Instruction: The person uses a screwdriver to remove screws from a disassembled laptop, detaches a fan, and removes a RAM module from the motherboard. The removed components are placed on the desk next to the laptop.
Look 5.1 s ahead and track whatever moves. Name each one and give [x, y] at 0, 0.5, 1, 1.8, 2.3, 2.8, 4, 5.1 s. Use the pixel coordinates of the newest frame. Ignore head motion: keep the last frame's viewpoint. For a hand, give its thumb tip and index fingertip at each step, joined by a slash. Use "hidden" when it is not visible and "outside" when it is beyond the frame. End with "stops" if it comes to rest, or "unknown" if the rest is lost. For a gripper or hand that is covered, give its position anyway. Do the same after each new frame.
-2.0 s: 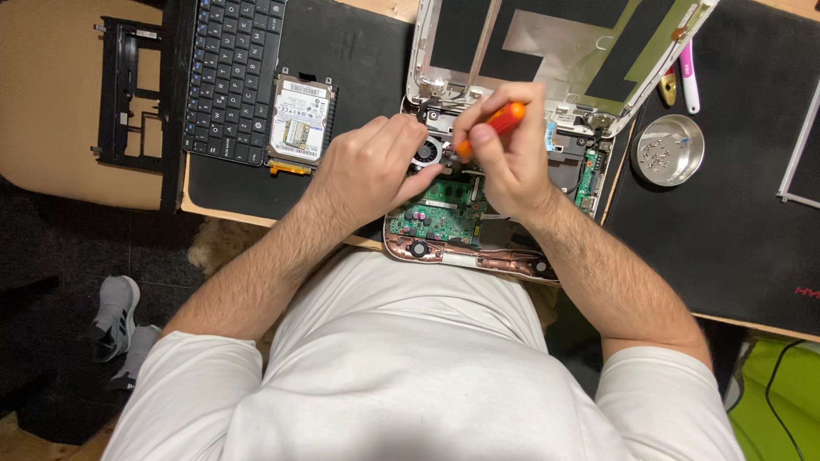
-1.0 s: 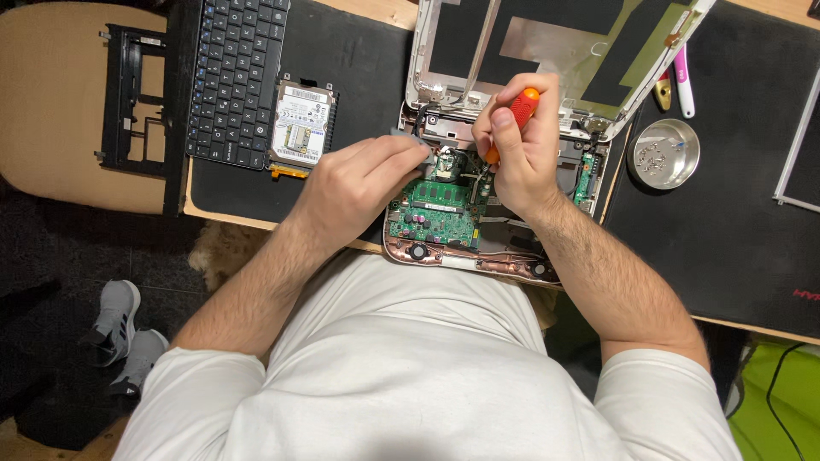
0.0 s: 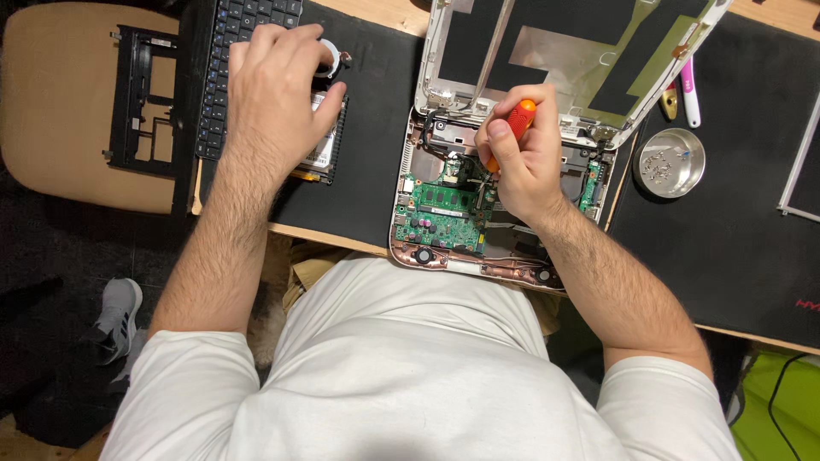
red and orange screwdriver: [509, 132] [508, 131] [516, 130] [595, 127] [533, 151] [499, 168] [501, 163] [457, 158]
left hand: [338, 85]/[324, 65] [330, 79]/[333, 56] [352, 107]/[347, 75] [383, 197]/[411, 174] [446, 172]/[445, 165] [428, 179]/[431, 180] [423, 179]/[428, 177] [422, 183]/[423, 178]
right hand: [499, 119]/[503, 114] [496, 120]/[502, 113] [505, 120]/[507, 112] [567, 129]/[602, 101] [503, 158]/[533, 143] [468, 172]/[481, 164] [473, 169]/[501, 141] [442, 165]/[443, 152]

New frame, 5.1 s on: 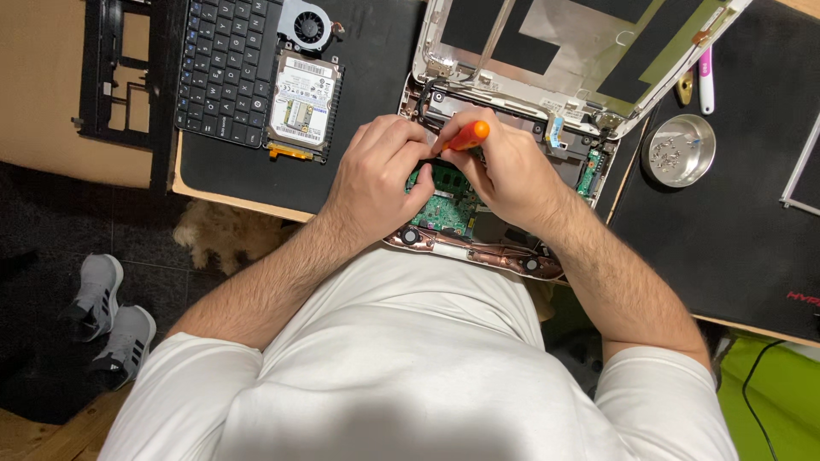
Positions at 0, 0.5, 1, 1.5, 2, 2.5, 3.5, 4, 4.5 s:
red and orange screwdriver: [464, 138] [453, 158] [464, 137] [504, 138] [501, 150] [497, 153] [511, 167] [503, 180] [501, 180]
left hand: [424, 164]/[425, 158] [422, 166]/[424, 161] [423, 163]/[426, 159] [424, 163]/[429, 165] [424, 162]/[430, 163] [425, 163]/[431, 164] [430, 164]/[431, 159] [429, 165]/[433, 162] [433, 163]/[445, 142]
right hand: [447, 145]/[449, 132] [440, 162]/[434, 146] [442, 149]/[439, 134] [478, 147]/[487, 130] [472, 157]/[492, 140] [467, 159]/[487, 145] [472, 168]/[500, 161] [468, 173]/[490, 171] [464, 175]/[488, 170]

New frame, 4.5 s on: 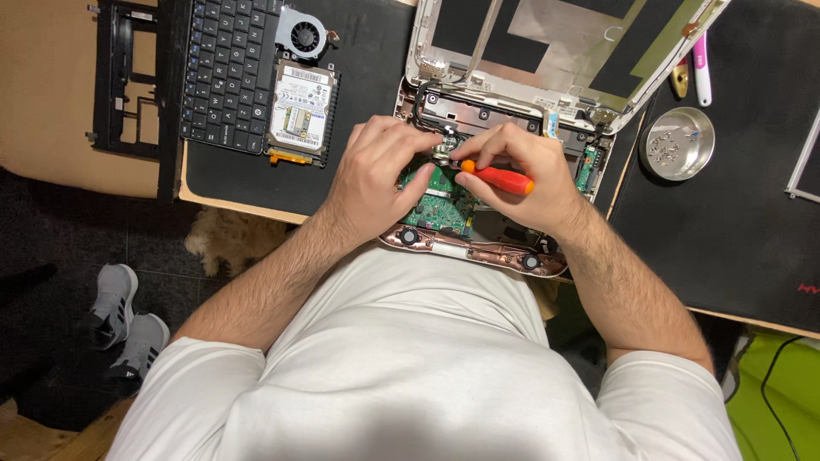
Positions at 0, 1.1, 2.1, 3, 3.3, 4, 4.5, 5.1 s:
red and orange screwdriver: [495, 177] [545, 152] [538, 184] [513, 194] [505, 198] [503, 202] [578, 220] [567, 228]
left hand: [429, 163]/[439, 142] [429, 144]/[433, 141] [478, 154]/[481, 148] [478, 156]/[475, 150] [480, 155]/[476, 156] [485, 143]/[483, 141] [437, 131]/[432, 128] [456, 216]/[455, 209]
right hand: [459, 174]/[481, 168] [512, 154]/[537, 141] [523, 184]/[520, 172] [503, 184]/[510, 184] [501, 187]/[504, 192] [497, 191]/[498, 191] [566, 208]/[568, 200] [549, 217]/[551, 205]

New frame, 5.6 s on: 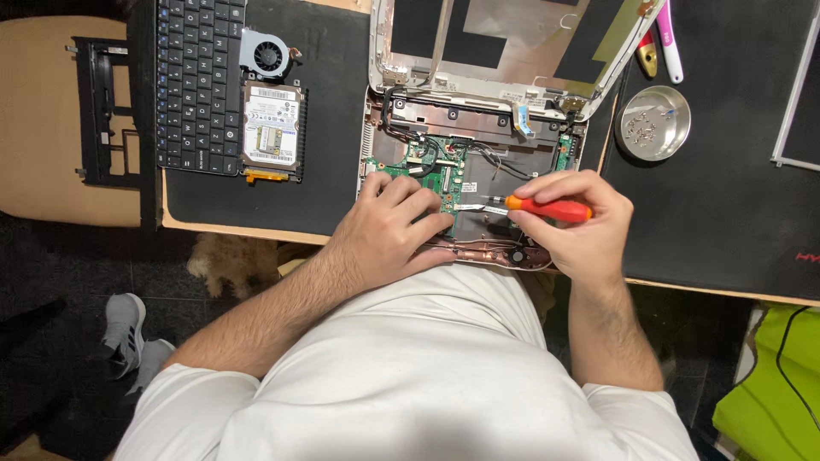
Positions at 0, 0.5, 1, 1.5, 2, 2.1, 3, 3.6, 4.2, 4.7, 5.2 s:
red and orange screwdriver: [543, 207] [522, 147] [493, 154] [491, 157] [488, 164] [488, 164] [487, 173] [483, 180] [492, 169] [490, 172] [485, 183]
left hand: [463, 253]/[446, 221] [453, 242]/[441, 215] [456, 245]/[446, 219] [454, 244]/[443, 221] [453, 241]/[445, 219] stops
right hand: [508, 208]/[537, 203] [491, 163]/[492, 145] [467, 174]/[473, 160] [465, 177]/[471, 162] [462, 190]/[469, 172] [462, 189]/[469, 172] [457, 197]/[466, 180] [455, 200]/[464, 187] [461, 188]/[472, 176] [458, 191]/[471, 179] [454, 201]/[465, 191]

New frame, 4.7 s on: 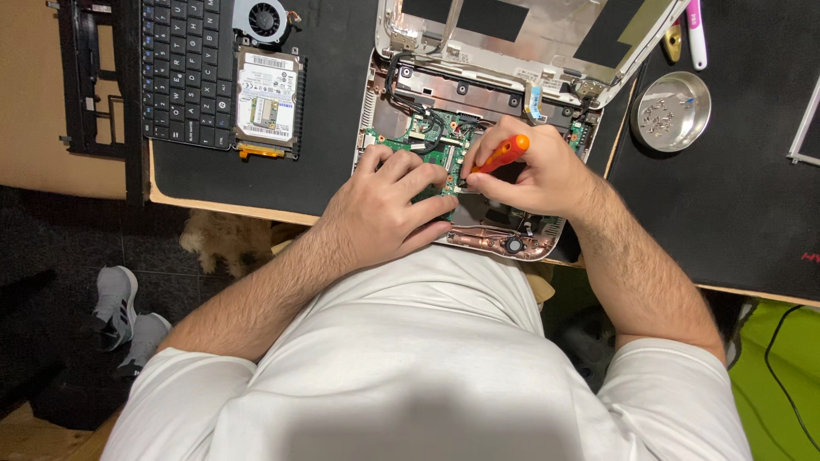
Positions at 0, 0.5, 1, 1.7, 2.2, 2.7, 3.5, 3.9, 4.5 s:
red and orange screwdriver: [498, 156] [493, 167] [502, 154] [498, 136] [495, 139] [498, 137] [501, 137] [504, 136] [519, 143]
left hand: [455, 222]/[449, 202] [455, 222]/[449, 203] [456, 223]/[449, 202] [461, 240]/[453, 201] [464, 244]/[457, 192] [467, 251]/[466, 192] [470, 252]/[478, 195] [471, 201]/[483, 191] [484, 191]/[472, 200]
right hand: [464, 175]/[478, 163] [459, 186]/[472, 176] [467, 173]/[481, 161] [477, 164]/[495, 112] [474, 167]/[497, 124] [474, 165]/[498, 123] [478, 167]/[498, 124] [480, 166]/[501, 121] [497, 164]/[521, 118]

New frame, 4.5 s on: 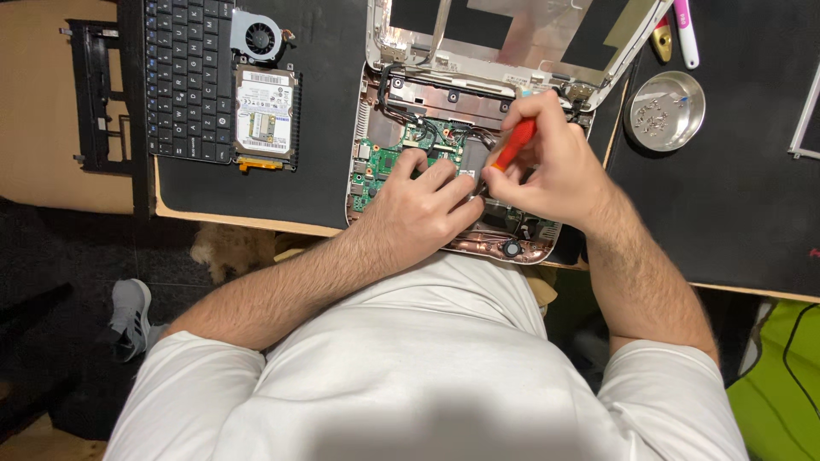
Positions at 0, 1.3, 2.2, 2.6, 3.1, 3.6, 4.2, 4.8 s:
red and orange screwdriver: [510, 149] [601, 178] [620, 182] [570, 221] [571, 222] [688, 175] [754, 112] [749, 120]
white ribbon cable: hidden [527, 206] [529, 210] [530, 212] [533, 211] [636, 154] [711, 89] [708, 92]
left hand: [476, 197]/[465, 206] [513, 194]/[499, 207] [510, 193]/[498, 202] [529, 206]/[507, 212] [532, 207]/[515, 217] [494, 213]/[491, 188] [441, 212]/[425, 197] [435, 207]/[421, 201]
right hand: [490, 170]/[511, 124] [563, 180]/[623, 146] [580, 187]/[614, 167] [527, 219]/[534, 218] [533, 209]/[530, 206] [682, 179]/[679, 162] [757, 117]/[755, 102] [755, 125]/[749, 108]

